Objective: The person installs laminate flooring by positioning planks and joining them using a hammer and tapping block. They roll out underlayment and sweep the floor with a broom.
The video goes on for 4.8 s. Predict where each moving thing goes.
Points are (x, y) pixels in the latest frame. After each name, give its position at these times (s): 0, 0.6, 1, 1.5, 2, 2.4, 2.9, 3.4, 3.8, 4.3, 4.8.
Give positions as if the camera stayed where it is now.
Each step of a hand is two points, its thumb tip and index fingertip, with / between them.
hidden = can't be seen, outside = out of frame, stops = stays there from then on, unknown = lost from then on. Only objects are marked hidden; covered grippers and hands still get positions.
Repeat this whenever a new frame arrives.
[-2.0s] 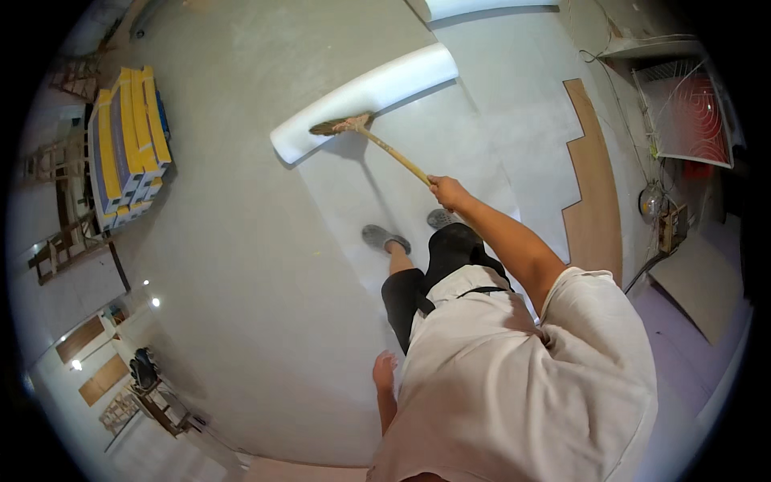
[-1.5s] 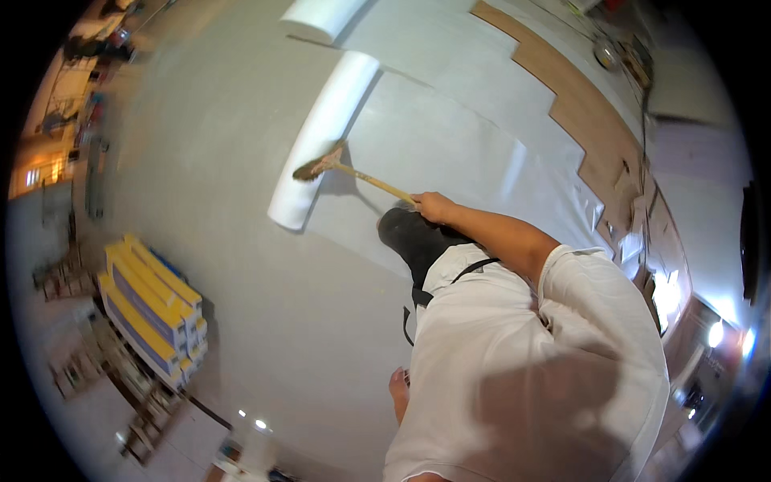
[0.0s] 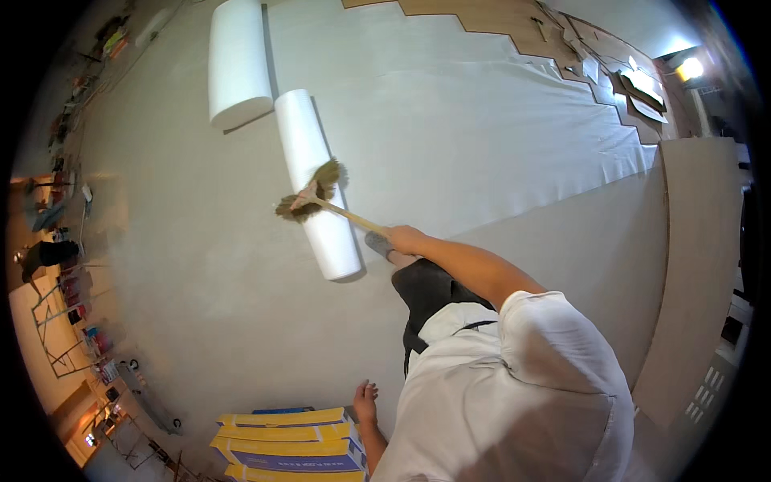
straw broom with bamboo handle: (339, 211) (337, 244) (325, 252) (316, 244) (286, 195) (262, 198) (262, 167) (268, 124) (284, 124) (265, 130) (249, 113)
thick white underlayment roll: (240, 63) (240, 63) (240, 63) (240, 63) (240, 63) (240, 63) (240, 63) (240, 63) (212, 93) (208, 87) (202, 88)
left hand: (368, 387)/(367, 381) (321, 368)/(323, 363) (278, 375)/(281, 372) (274, 353)/(278, 351) (264, 342)/(270, 343) (196, 310)/(200, 311) (164, 214)/(168, 215) (193, 144)/(199, 151) (196, 145)/(202, 150) (184, 161)/(193, 163) (177, 172)/(184, 173)
right hand: (390, 241)/(384, 233) (384, 279)/(379, 269) (364, 296)/(362, 286) (368, 295)/(364, 282) (350, 276)/(350, 256) (280, 271)/(294, 254) (238, 260)/(251, 256) (205, 202)/(220, 205) (203, 201)/(220, 201) (202, 191)/(221, 190) (189, 173)/(212, 171)

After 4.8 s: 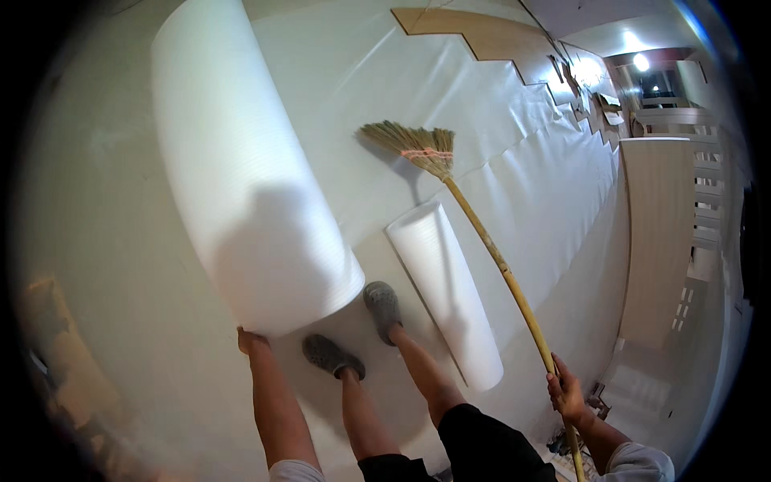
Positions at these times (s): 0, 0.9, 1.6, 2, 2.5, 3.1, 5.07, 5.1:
straw broom with bamboo handle: (496, 255) (504, 249) (520, 213) (511, 218) (479, 157) (366, 182) (428, 290) (429, 288)
thick white underlayment roll: (243, 169) (242, 169) (239, 163) (236, 163) (243, 153) (193, 161) (151, 192) (151, 195)
left hand: (238, 324)/(247, 319) (233, 331)/(243, 326) (234, 337)/(240, 327) (289, 316)/(303, 309) (282, 304)/(296, 301) (222, 338)/(234, 345) (186, 342)/(195, 343) (186, 343)/(194, 344)
right hand: (550, 375)/(553, 356) (542, 326)/(541, 312) (553, 278)/(553, 265) (568, 295)/(567, 282) (578, 284)/(576, 263) (543, 347)/(538, 308) (516, 391)/(514, 365) (514, 394)/(514, 368)

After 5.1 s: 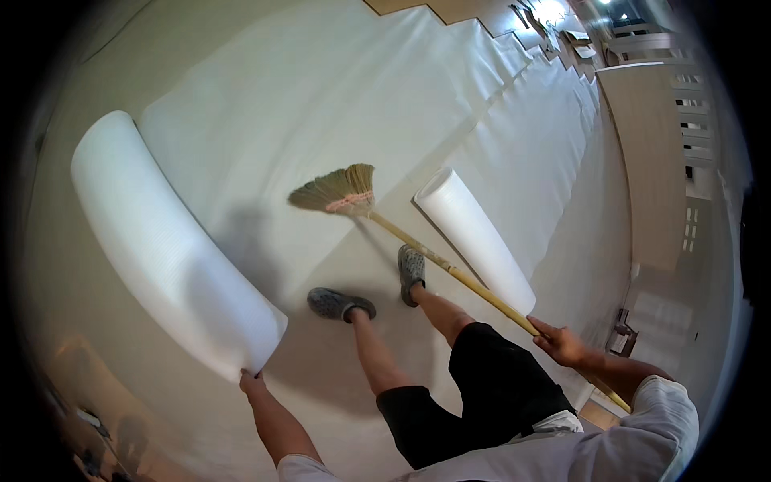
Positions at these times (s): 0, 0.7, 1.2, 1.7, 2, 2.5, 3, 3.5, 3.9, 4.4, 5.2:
straw broom with bamboo handle: (440, 261) (446, 258) (501, 257) (484, 299) (476, 292) (477, 314) (478, 319) (472, 314) (422, 285) (308, 249) (289, 241)
thin white underlayment roll: (477, 239) (477, 239) (477, 239) (477, 239) (465, 233) (456, 234) (415, 267) stops
thick white underlayment roll: (166, 251) (169, 266) (218, 218) (218, 218) (218, 218) (218, 218) (218, 218) (218, 218) (218, 218) (218, 218) (199, 246)
left hand: (239, 368)/(246, 366) (236, 386)/(244, 386) (277, 354)/(278, 355) (302, 396)/(303, 396) (293, 353)/(295, 354) (275, 319)/(276, 320) (291, 305)/(292, 306) (305, 354)/(307, 355) (324, 382)/(324, 383) (305, 398)/(307, 395) (315, 357)/(313, 357)
right hand: (532, 337)/(527, 315) (525, 332)/(523, 313) (511, 301)/(508, 297) (493, 330)/(489, 327) (484, 335)/(483, 330) (478, 356)/(475, 350) (478, 379)/(478, 370) (479, 380)/(480, 372) (460, 333)/(457, 317) (352, 272)/(344, 256) (366, 244)/(352, 231)

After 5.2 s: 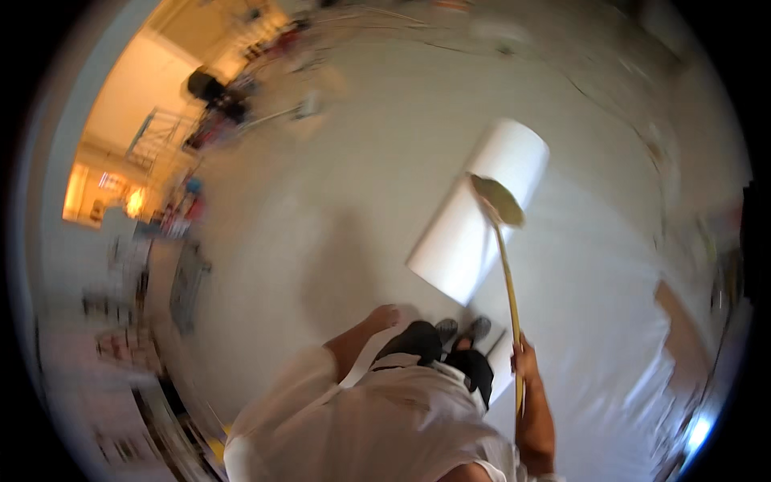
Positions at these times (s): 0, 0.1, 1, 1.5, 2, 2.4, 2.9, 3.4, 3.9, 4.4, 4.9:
straw broom with bamboo handle: (508, 283) (505, 279) (517, 269) (520, 303) (479, 290) (447, 314) (489, 347) (494, 352) (528, 356) hidden hidden
thick white underlayment roll: (479, 212) (471, 214) (498, 200) stops
left hand: (403, 320)/(401, 319) (404, 318)/(401, 317) (406, 351)/(404, 351) (397, 264)/(399, 269) (398, 281)/(397, 284) (406, 297)/(407, 293) (463, 346)/(458, 347) (463, 342)/(460, 341) (528, 362)/(523, 359) (596, 389)/(592, 384) (577, 447)/(574, 442)
right hand: (518, 343)/(523, 331) (516, 341)/(519, 329) (533, 354)/(541, 337) (498, 379)/(515, 364) (490, 383)/(500, 366) (469, 334)/(470, 335) (485, 377)/(487, 371) (419, 476)/(415, 476) (477, 463)/(474, 460) outside/(480, 477) outside

